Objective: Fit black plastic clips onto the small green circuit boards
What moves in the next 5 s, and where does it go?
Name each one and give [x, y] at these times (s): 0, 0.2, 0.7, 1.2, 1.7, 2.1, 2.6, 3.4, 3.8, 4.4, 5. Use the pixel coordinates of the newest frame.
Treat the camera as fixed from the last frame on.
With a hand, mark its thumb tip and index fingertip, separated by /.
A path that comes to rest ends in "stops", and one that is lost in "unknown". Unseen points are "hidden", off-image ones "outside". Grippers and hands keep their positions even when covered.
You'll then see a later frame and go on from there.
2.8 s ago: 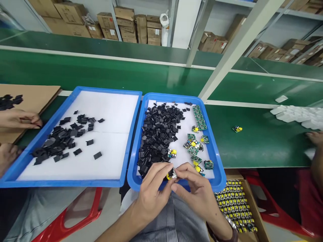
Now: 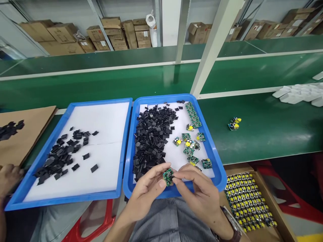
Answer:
green circuit board with yellow part: [168, 176] [167, 176] [164, 178] [162, 184] [150, 189] [215, 143] [232, 126] stops
green circuit board with yellow part: [193, 165] [193, 165] [193, 165] [193, 165] [193, 165] [193, 165] [194, 171] [158, 171] [159, 169] [168, 173] [169, 175]
black plastic clip: [173, 176] [171, 175] [170, 177] [170, 174] [166, 177] [221, 139] hidden hidden hidden hidden hidden
black plastic clip: hidden hidden hidden hidden hidden hidden hidden [176, 146] [183, 168] [177, 172] [174, 175]
left hand: [164, 180]/[169, 165] [166, 181]/[170, 168] [168, 184]/[172, 170] [171, 184]/[171, 166] [168, 184]/[169, 171] [178, 179]/[178, 162] [198, 181]/[196, 179] [158, 174]/[158, 161] [161, 171]/[163, 162] [168, 183]/[167, 167] [170, 184]/[167, 173]
right hand: [177, 181]/[174, 179] [176, 181]/[172, 180] [174, 181]/[172, 182] [176, 177]/[174, 173] [170, 189]/[167, 182] [223, 144]/[220, 144] [206, 127]/[204, 125] [176, 149]/[172, 146] [183, 170]/[184, 167] [181, 175]/[178, 172] [177, 177]/[174, 177]

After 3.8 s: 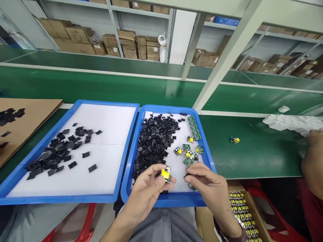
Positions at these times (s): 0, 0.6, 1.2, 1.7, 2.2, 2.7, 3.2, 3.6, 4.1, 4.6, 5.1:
green circuit board with yellow part: [166, 173] [174, 178] [173, 181] [175, 185] [175, 186] [172, 184] [167, 185] [204, 163] [237, 136] stops
green circuit board with yellow part: [193, 186] [193, 186] [193, 186] [193, 186] [193, 186] [193, 186] [193, 186] [193, 186] [192, 179] [191, 175] [170, 171]
black plastic clip: [186, 175] [181, 179] [177, 182] [175, 184] [174, 184] [175, 183] [168, 183] [205, 160] hidden hidden hidden
black plastic clip: hidden hidden hidden hidden hidden hidden hidden hidden hidden [173, 136] [183, 154]
left hand: [165, 176]/[168, 167] [170, 189]/[171, 173] [172, 190]/[170, 179] [172, 191]/[176, 183] [170, 190]/[179, 184] [170, 189]/[174, 177] [168, 188]/[172, 178] [177, 188]/[180, 169] [188, 185]/[194, 184] [189, 183]/[193, 183] [168, 174]/[171, 163]
right hand: [185, 178]/[187, 174] [184, 182]/[182, 179] [179, 185]/[177, 184] [178, 186]/[177, 188] [177, 185]/[176, 188] [176, 193]/[176, 183] [172, 192]/[171, 191] [207, 164]/[204, 161] [231, 135]/[230, 140] [175, 136]/[172, 138] [189, 157]/[182, 153]

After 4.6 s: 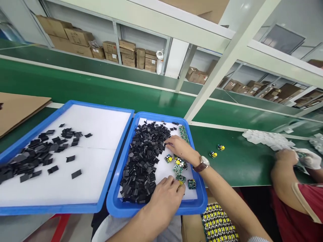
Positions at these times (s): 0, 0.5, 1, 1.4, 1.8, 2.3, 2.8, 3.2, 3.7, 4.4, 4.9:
green circuit board with yellow part: [181, 184] [161, 178] [162, 184] [165, 186] [164, 190] [162, 191] [162, 191] [163, 190] [161, 192] [160, 192] [200, 167]
black plastic clip: [165, 144] [175, 161] [173, 186] [172, 190] [169, 190] [166, 191] [165, 191] [166, 189] [164, 191] [163, 189] [201, 164]
left hand: [178, 192]/[182, 192] [159, 180]/[163, 170] [160, 190]/[160, 172] [159, 190]/[164, 177] [157, 194]/[163, 182] [162, 196]/[166, 184] [163, 196]/[167, 184] [164, 196]/[168, 183] [164, 202]/[167, 183] [160, 196]/[165, 183] [164, 197]/[166, 176]
right hand: [167, 144]/[165, 146] [180, 164]/[173, 160] [177, 191]/[174, 185] [175, 193]/[173, 188] [172, 196]/[170, 190] [170, 194]/[168, 192] [168, 194]/[166, 193] [168, 192]/[167, 192] [168, 192]/[166, 194] [166, 202]/[166, 191] [202, 170]/[199, 169]

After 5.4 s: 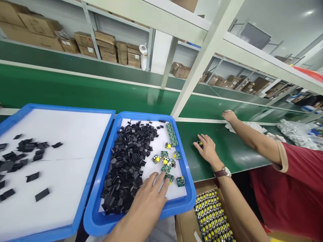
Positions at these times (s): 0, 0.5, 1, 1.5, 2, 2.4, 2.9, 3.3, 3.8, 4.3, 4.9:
green circuit board with yellow part: [170, 177] [155, 186] [132, 199] [140, 196] [154, 193] [155, 193] [154, 196] [155, 196] [153, 197] [153, 197] [153, 200]
black plastic clip: hidden hidden [146, 164] [157, 191] [163, 194] [160, 193] [155, 196] [155, 196] [153, 196] stops
left hand: [162, 194]/[169, 182] [165, 197]/[172, 197] [131, 202]/[132, 188] [137, 198]/[139, 179] [151, 203]/[153, 186] [152, 206]/[155, 195] [151, 206]/[155, 192] [153, 206]/[158, 191] [150, 205]/[155, 191] [148, 206]/[154, 192] [149, 207]/[156, 194]
right hand: [194, 143]/[197, 137] [157, 163]/[155, 159] [148, 166]/[147, 169] [162, 191]/[155, 187] [166, 196]/[164, 193] [163, 195]/[162, 191] [158, 198]/[156, 200] [160, 199]/[156, 201] [157, 197]/[154, 200] [156, 200]/[153, 202] [155, 200]/[153, 200]

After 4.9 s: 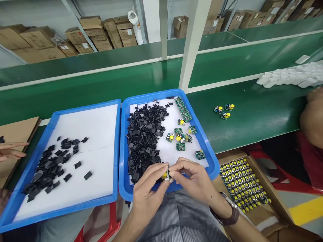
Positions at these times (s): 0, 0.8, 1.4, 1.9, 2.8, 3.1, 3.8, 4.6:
green circuit board with yellow part: [167, 175] [166, 174] [224, 107] hidden hidden hidden hidden hidden
green circuit board with yellow part: [181, 147] [181, 147] [181, 147] [170, 153] [143, 170] [141, 173] [160, 166] [165, 170]
black plastic clip: hidden hidden hidden hidden [157, 139] [152, 162] [174, 166] [172, 170]
left hand: [167, 179]/[170, 169] [168, 176]/[169, 166] [175, 164]/[177, 155] [175, 158]/[182, 156] [148, 167]/[154, 158] [150, 165]/[154, 168] [163, 172]/[161, 153] [158, 173]/[162, 158]
right hand: [171, 173]/[168, 174] [169, 181]/[169, 175] [213, 118]/[215, 110] [172, 133]/[169, 130] [160, 139]/[159, 142] [166, 165]/[151, 168] [178, 166]/[175, 166] [177, 173]/[172, 172]

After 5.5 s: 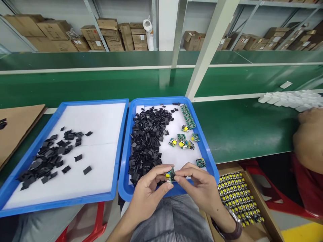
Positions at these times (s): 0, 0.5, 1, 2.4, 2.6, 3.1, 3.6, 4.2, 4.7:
green circuit board with yellow part: [170, 175] [172, 177] [173, 178] [169, 181] [166, 182] [171, 182] [230, 122] [227, 125] [227, 125]
green circuit board with yellow part: [200, 163] [200, 163] [200, 163] [200, 163] [200, 163] [200, 163] [200, 163] [182, 170] [168, 174]
black plastic clip: hidden hidden hidden hidden hidden hidden hidden [159, 140] [162, 162]
left hand: [171, 184]/[172, 169] [172, 186]/[174, 171] [173, 186]/[174, 172] [170, 184]/[173, 172] [168, 184]/[171, 173] [173, 183]/[174, 172] [191, 174]/[202, 164] [173, 177]/[183, 173] [159, 165]/[162, 162]
right hand: [177, 178]/[174, 175] [180, 178]/[178, 176] [179, 179]/[178, 179] [178, 187]/[174, 179] [175, 192]/[168, 178] [176, 185]/[175, 175] [230, 116]/[230, 117] [159, 141]/[161, 142] [173, 166]/[159, 170]

